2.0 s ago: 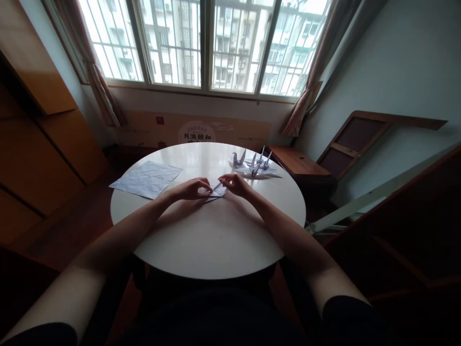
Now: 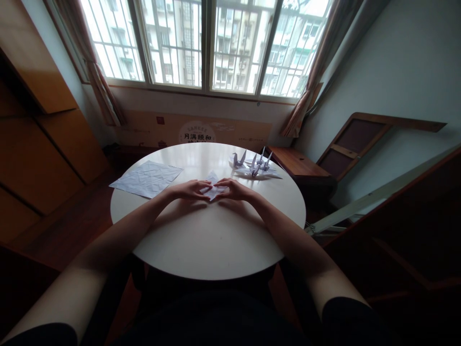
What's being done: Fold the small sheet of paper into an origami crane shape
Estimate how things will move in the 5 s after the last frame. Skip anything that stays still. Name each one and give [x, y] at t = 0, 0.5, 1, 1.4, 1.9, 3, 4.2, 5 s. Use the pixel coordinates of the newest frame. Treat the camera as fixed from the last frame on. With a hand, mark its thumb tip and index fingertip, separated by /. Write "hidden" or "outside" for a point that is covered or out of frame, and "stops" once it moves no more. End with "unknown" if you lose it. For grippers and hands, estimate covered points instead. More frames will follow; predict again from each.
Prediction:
left hand: [207, 200]/[214, 189] [207, 200]/[212, 190] [208, 191]/[208, 190] [204, 186]/[202, 191] [209, 190]/[209, 190] [216, 194]/[218, 188] [194, 173]/[201, 173] [208, 188]/[213, 186]
right hand: [217, 199]/[212, 187] [219, 193]/[216, 189] [222, 184]/[219, 185] [218, 187]/[216, 184] [218, 194]/[218, 189] [223, 186]/[222, 175] [217, 194]/[215, 187] [219, 184]/[218, 185]

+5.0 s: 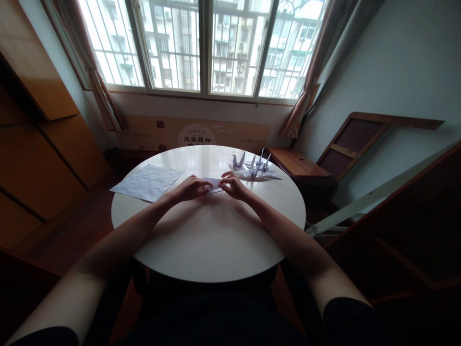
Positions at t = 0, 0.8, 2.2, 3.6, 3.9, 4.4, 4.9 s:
left hand: [208, 191]/[213, 188] [208, 196]/[207, 196] [209, 196]/[214, 193] [213, 200]/[214, 197] [212, 200]/[217, 192] [212, 196]/[217, 197] [209, 195]/[213, 193]
right hand: [219, 186]/[218, 187] [217, 183]/[217, 185] [219, 192]/[219, 196] [221, 192]/[213, 191] stops

